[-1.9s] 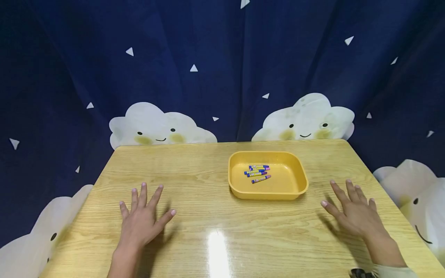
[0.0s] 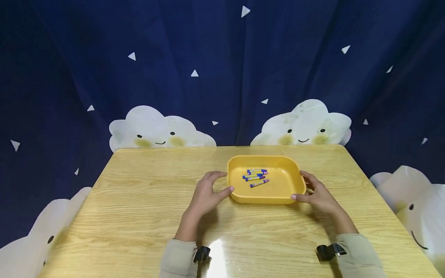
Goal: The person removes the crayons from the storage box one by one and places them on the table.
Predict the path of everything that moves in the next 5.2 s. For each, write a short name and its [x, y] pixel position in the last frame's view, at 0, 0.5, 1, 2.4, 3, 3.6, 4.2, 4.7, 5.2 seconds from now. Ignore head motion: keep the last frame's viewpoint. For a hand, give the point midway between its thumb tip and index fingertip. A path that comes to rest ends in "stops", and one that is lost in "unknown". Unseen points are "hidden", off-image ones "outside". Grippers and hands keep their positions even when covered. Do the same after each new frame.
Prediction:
mauve crayon with yellow wrapper: [259, 184] [259, 184] [259, 184] [260, 182] [261, 182] [264, 174] [257, 178] [243, 177] [225, 171]
left hand: [232, 181] [245, 174] [256, 173] [262, 184] [260, 183] [262, 176] [256, 180] [242, 178] [224, 172]

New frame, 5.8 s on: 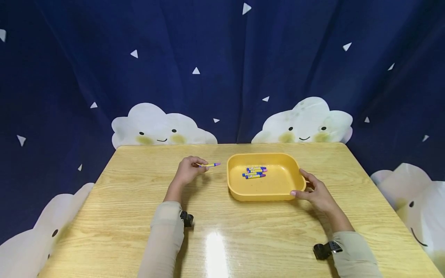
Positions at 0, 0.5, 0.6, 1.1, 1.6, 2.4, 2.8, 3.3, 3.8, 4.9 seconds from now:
left hand: [210, 166] [210, 168] [210, 167] [210, 169] [210, 165] [225, 161] [237, 160] [253, 163] [256, 165] [254, 176]

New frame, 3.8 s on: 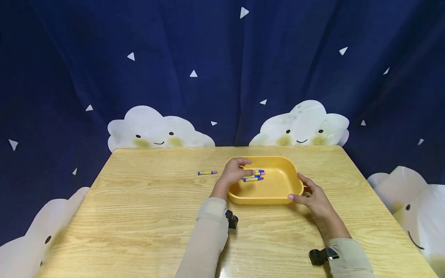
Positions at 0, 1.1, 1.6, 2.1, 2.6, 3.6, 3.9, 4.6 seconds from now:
blue crayon with yellow wrapper: [251, 177] [254, 176] [255, 177] [255, 177] [254, 179] [258, 172] [258, 171] [240, 175]
left hand: [254, 168] [252, 179] [254, 182] [253, 181] [255, 183] [259, 174] [258, 172] [240, 176]

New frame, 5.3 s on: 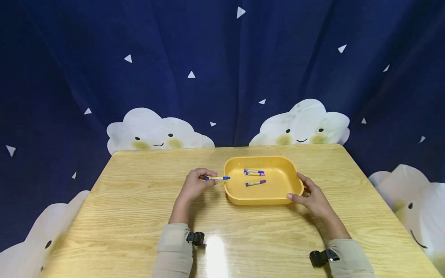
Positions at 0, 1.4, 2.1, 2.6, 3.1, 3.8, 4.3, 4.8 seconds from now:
blue crayon with yellow wrapper: [218, 178] [205, 183] stops
left hand: [219, 179] [207, 183] [207, 178] [216, 175] [231, 171] [249, 172] [258, 175] [259, 176]

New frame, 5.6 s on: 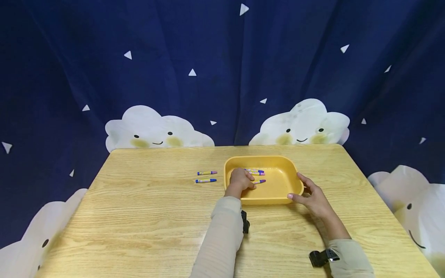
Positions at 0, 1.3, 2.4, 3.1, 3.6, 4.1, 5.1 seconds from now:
purple crayon with yellow wrapper: [257, 182] [257, 177] [232, 184] [215, 188] [205, 189] stops
left hand: [257, 184] [258, 179] [232, 185] [215, 190] [204, 191] stops

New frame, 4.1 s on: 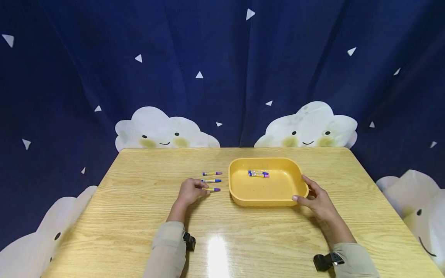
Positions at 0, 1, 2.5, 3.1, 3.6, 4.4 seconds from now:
left hand: [210, 190] [210, 188] [248, 168] [260, 171] [263, 174] [260, 180]

